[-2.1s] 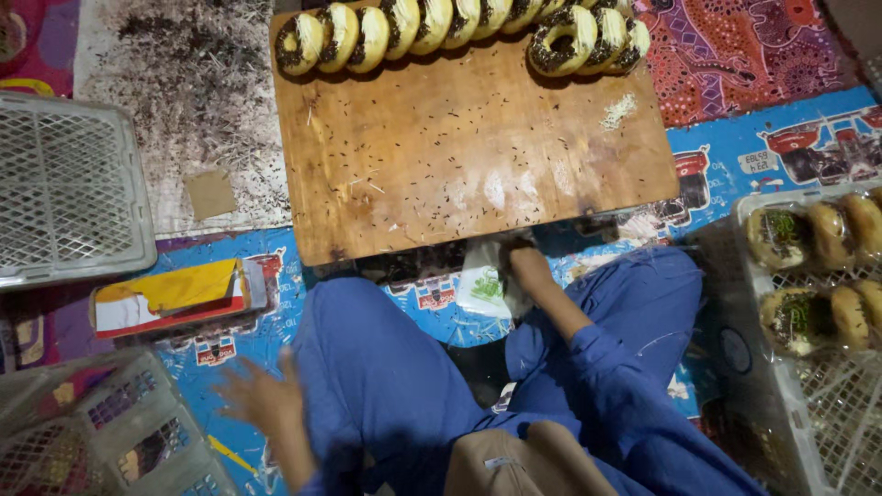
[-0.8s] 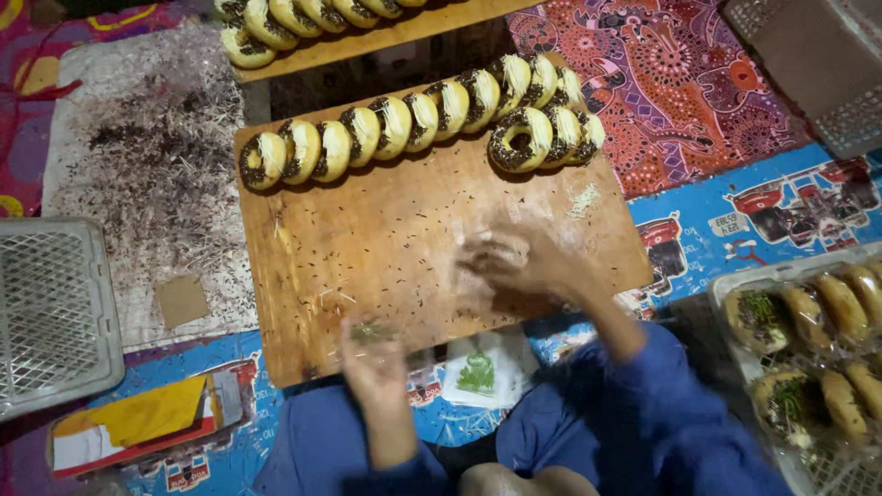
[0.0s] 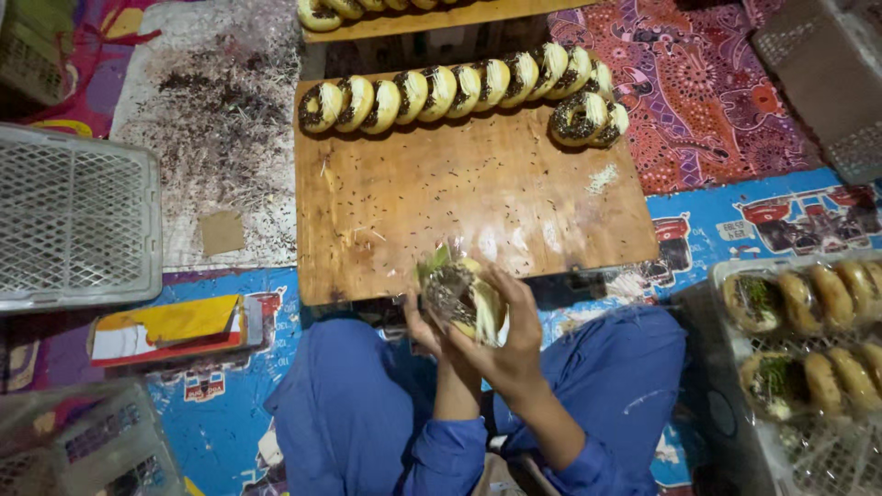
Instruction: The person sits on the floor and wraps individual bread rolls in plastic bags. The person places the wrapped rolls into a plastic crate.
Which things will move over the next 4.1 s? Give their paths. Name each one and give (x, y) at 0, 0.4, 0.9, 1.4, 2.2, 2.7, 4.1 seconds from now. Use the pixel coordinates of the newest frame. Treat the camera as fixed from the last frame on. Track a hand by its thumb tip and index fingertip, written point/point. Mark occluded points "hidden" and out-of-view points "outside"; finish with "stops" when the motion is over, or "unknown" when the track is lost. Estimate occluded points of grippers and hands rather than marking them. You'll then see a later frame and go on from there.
ring bread roll with chocolate and cheese: (463, 299) (478, 315) (461, 313) (512, 343) (559, 441) (514, 408) (488, 385)
clear plastic bag with green logo: (441, 273) (420, 304) (455, 316) (523, 344) (569, 443) (525, 406) (490, 393)
left hand: (401, 288)/(424, 256) (389, 309)/(402, 283) (445, 320)/(461, 290) (468, 331)/(447, 308) (535, 397)/(538, 393) (511, 397)/(519, 376) (440, 397)/(428, 364)
right hand: (452, 327)/(498, 268) (469, 357)/(517, 314) (478, 366)/(514, 292) (522, 375)/(514, 371) (552, 404)/(542, 377) (534, 369)/(536, 356) (480, 387)/(489, 350)

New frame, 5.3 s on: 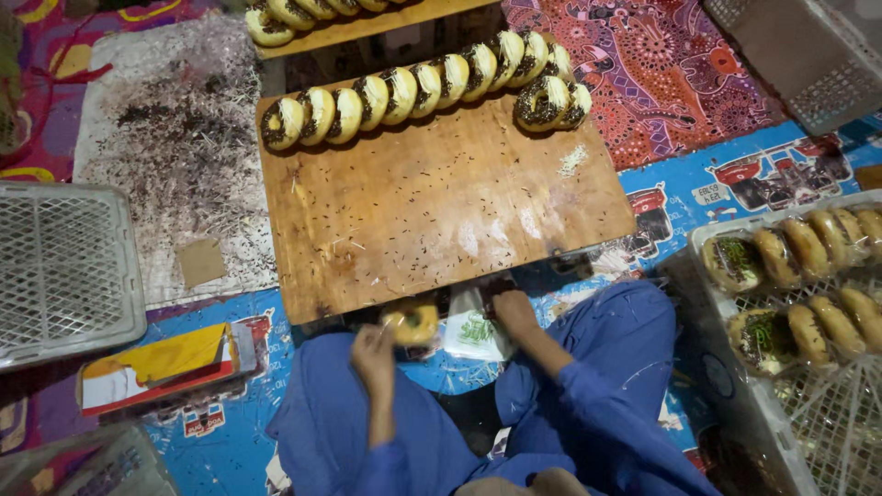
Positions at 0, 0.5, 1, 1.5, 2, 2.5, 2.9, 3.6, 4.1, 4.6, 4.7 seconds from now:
ring bread roll with chocolate and cheese: (409, 325) (429, 319) (422, 315) stops
ring bread roll with chocolate and cheese: (540, 103) (540, 103) (540, 103) (540, 103) (537, 93) (503, 265) (448, 328) (524, 427) (530, 436) (403, 376) (380, 363)
clear plastic bag with green logo: (409, 329) (429, 322) (422, 318) stops
clear plastic bag with green logo: (475, 328) (486, 320) (515, 300) (477, 295) (362, 311) (393, 254) (436, 321) (520, 422) (529, 431) (403, 381) (380, 366)
left hand: (386, 334)/(380, 341) (449, 313)/(429, 300) (537, 349)/(550, 332) (443, 277)/(462, 258) (333, 302)/(343, 293) (350, 265)/(372, 238) (392, 332)/(401, 277) (481, 378)/(492, 359) (502, 393)/(501, 386) (382, 386)/(384, 361) (376, 391)/(360, 360)
right hand: (488, 312)/(495, 310) (494, 317)/(493, 314) (520, 343)/(511, 312) (477, 362)/(459, 307) (537, 130)/(543, 48) (500, 295)/(537, 211) (460, 372)/(505, 282) (502, 375)/(515, 371) (529, 401)/(503, 374) (593, 289)/(594, 292) (550, 340)/(545, 316)

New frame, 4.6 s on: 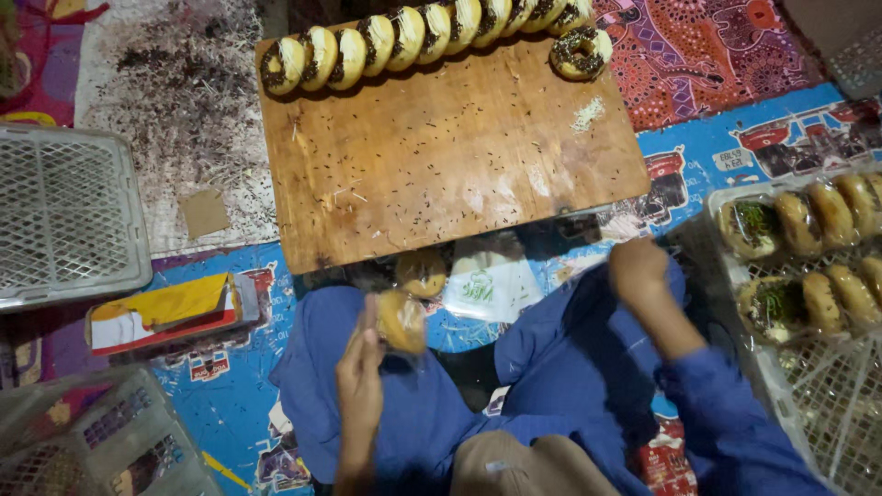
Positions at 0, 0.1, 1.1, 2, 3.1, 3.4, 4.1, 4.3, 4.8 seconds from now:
ring bread roll with chocolate and cheese: (400, 321) (377, 305) (376, 327) (418, 269) stops
ring bread roll with chocolate and cheese: (580, 54) (580, 54) (580, 54) (580, 54) (521, 95) (479, 238) (466, 270) (460, 274) (483, 316)
clear plastic bag with green logo: (400, 325) (377, 308) (375, 329) (418, 272) stops
clear plastic bag with green logo: (478, 288) (478, 288) (478, 288) (487, 282) (359, 207) (383, 218) (440, 259) (445, 267) (480, 313)
left hand: (380, 330)/(383, 308) (373, 334)/(359, 305) (351, 347)/(351, 351) (501, 276)/(498, 275) (327, 212)/(355, 194) (348, 232)/(369, 198) (418, 296)/(445, 224) (444, 283)/(478, 235) (447, 293)/(441, 265)
right hand: (599, 246)/(599, 250) (551, 297)/(547, 273) (417, 336)/(418, 343) (516, 305)/(510, 296) (523, 127)/(544, 45) (482, 272)/(524, 177) (468, 315)/(541, 239) (470, 310)/(526, 242) (498, 339)/(483, 330)

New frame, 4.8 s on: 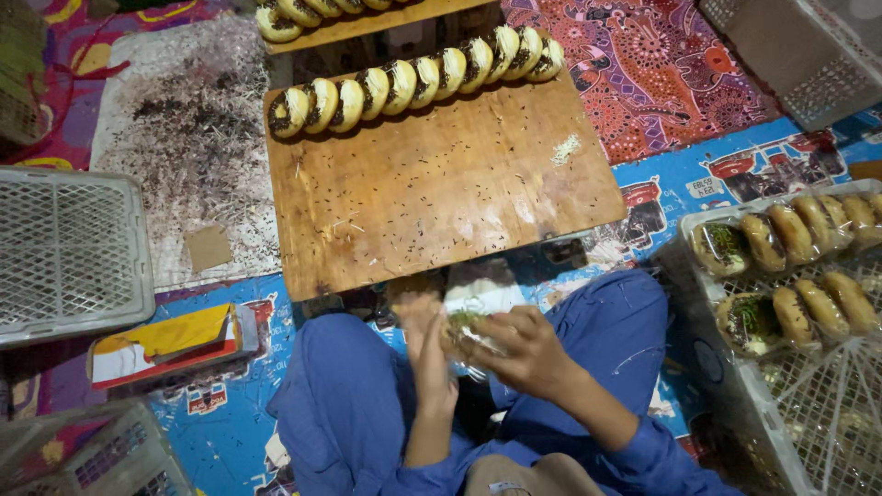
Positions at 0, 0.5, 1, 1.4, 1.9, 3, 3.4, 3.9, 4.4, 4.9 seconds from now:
ring bread roll with chocolate and cheese: (471, 335) (508, 386) (499, 402) (438, 344) (457, 342) (369, 369) (412, 304) stops
clear plastic bag with green logo: (469, 331) (505, 381) (503, 401) (435, 348) (457, 350) (372, 373) (412, 306) stops
clear plastic bag with green logo: hidden hidden hidden hidden hidden (473, 313) (472, 323) (505, 316) (452, 238) (371, 208)
left hand: (438, 314)/(432, 289) (481, 357)/(485, 360) (497, 387)/(483, 394) (410, 343)/(424, 329) (412, 338)/(401, 314) (343, 370)/(340, 384) (391, 302)/(373, 301) (522, 311)/(520, 305) (465, 283)/(467, 255) (313, 272)/(306, 236)
right hand: (486, 356)/(471, 347) (485, 353)/(483, 336) (496, 380)/(490, 368) (614, 273)/(616, 275) (463, 339)/(461, 328) (437, 346)/(442, 355) (489, 310)/(491, 306) (516, 341)/(509, 338) (476, 287)/(465, 264) (361, 249)/(340, 234)

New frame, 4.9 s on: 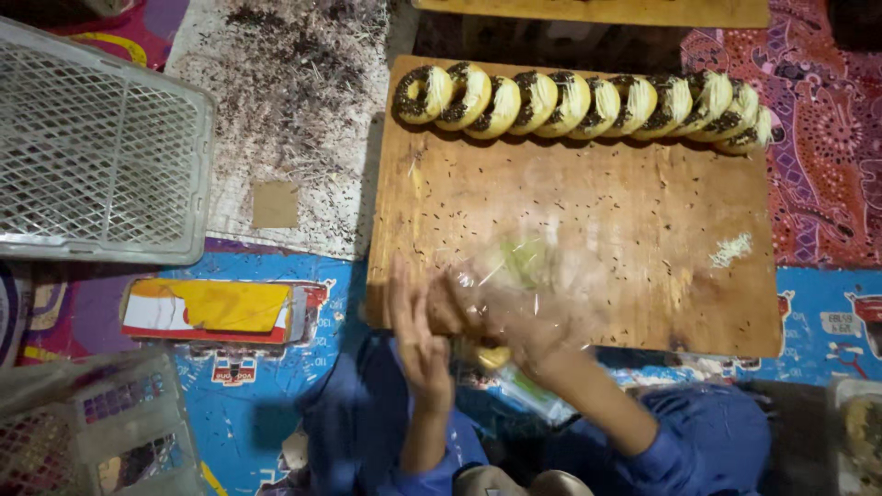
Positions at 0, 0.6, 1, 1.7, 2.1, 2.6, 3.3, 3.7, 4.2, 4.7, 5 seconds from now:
ring bread roll with chocolate and cheese: (489, 355) (489, 355) (489, 355) (489, 355) (489, 355) (489, 355) (489, 355) (489, 355) (489, 355) (489, 355) (479, 401)
ring bread roll with chocolate and cheese: (422, 94) (409, 102) (456, 308) (581, 463) outside outside (553, 489) outside (467, 438) (469, 396) (481, 350)
clear plastic bag with green logo: (489, 358) (489, 358) (489, 358) (489, 358) (489, 358) (489, 358) (489, 358) (489, 358) (489, 358) (489, 358) (479, 403)
clear plastic bag with green logo: (521, 273) (304, 311) (366, 276) (580, 453) outside outside (553, 489) outside (467, 441) (472, 398) (481, 352)
left hand: (436, 340)/(431, 280) (254, 324)/(288, 289) (328, 293)/(360, 246) (534, 437)/(563, 381) outside outside outside (502, 464)/(507, 466) (427, 410)/(427, 404) (443, 394)/(431, 401) (463, 322)/(451, 307)
right hand: (488, 315)/(474, 293) (411, 133)/(437, 79) (456, 344)/(481, 270) outside outside outside outside/(566, 470) (548, 458)/(514, 466) (514, 400)/(507, 397) (482, 400)/(499, 390) (502, 341)/(535, 335)

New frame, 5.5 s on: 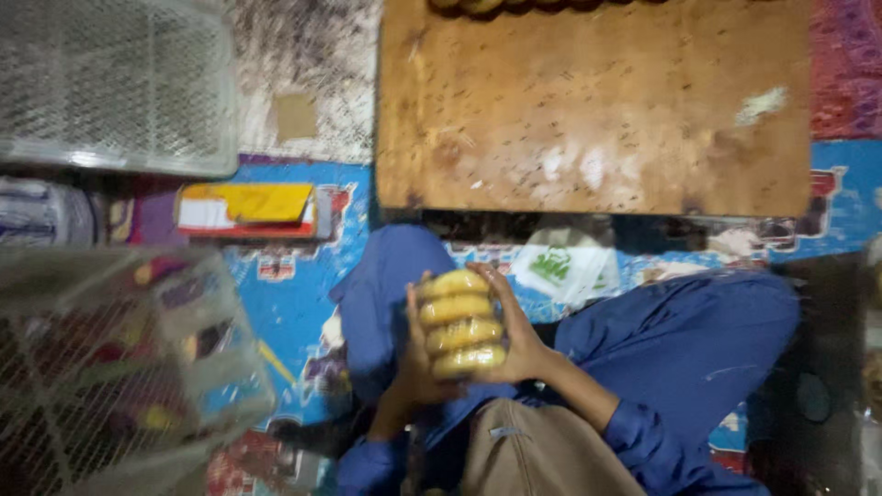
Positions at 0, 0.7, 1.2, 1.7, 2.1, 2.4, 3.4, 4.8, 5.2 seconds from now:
ring bread roll with chocolate and cheese: (452, 287) (619, 305) outside hidden hidden hidden hidden hidden hidden
ring bread roll with chocolate and cheese: (456, 310) (620, 339) outside hidden hidden hidden hidden hidden hidden
ring bread roll with chocolate and cheese: (463, 335) (635, 373) outside hidden hidden hidden hidden hidden hidden
ring bread roll with chocolate and cheese: (469, 361) (623, 398) outside outside hidden hidden hidden hidden hidden
ring bread roll with chocolate and cheese: outside outside outside outside outside outside outside (514, 227) (560, 266)
clear plastic bag with green logo: (452, 287) (619, 305) outside hidden hidden hidden hidden hidden hidden
clear plastic bag with green logo: (456, 310) (620, 339) outside hidden hidden hidden hidden hidden hidden
clear plastic bag with green logo: (463, 335) (633, 372) outside hidden hidden hidden hidden hidden hidden
clear plastic bag with green logo: (469, 361) (623, 398) outside outside hidden hidden hidden hidden hidden
clear plastic bag with green logo: (554, 266) (554, 266) (554, 266) (554, 266) (571, 260) (552, 258) (541, 208) (503, 218) (544, 251)
left hand: (477, 376)/(468, 313) (560, 406)/(564, 301) (682, 363)/(692, 308) (590, 310)/(587, 278) (554, 273)/(530, 243) (554, 274)/(537, 244) (490, 216)/(509, 154) (485, 234)/(523, 182) (549, 278)/(572, 232)
right hand: (475, 370)/(489, 276) (624, 392)/(688, 311) outside outside (606, 266)/(609, 258) (584, 254)/(591, 248) (529, 253)/(524, 195) (515, 277)/(566, 210) (586, 357)/(588, 358)

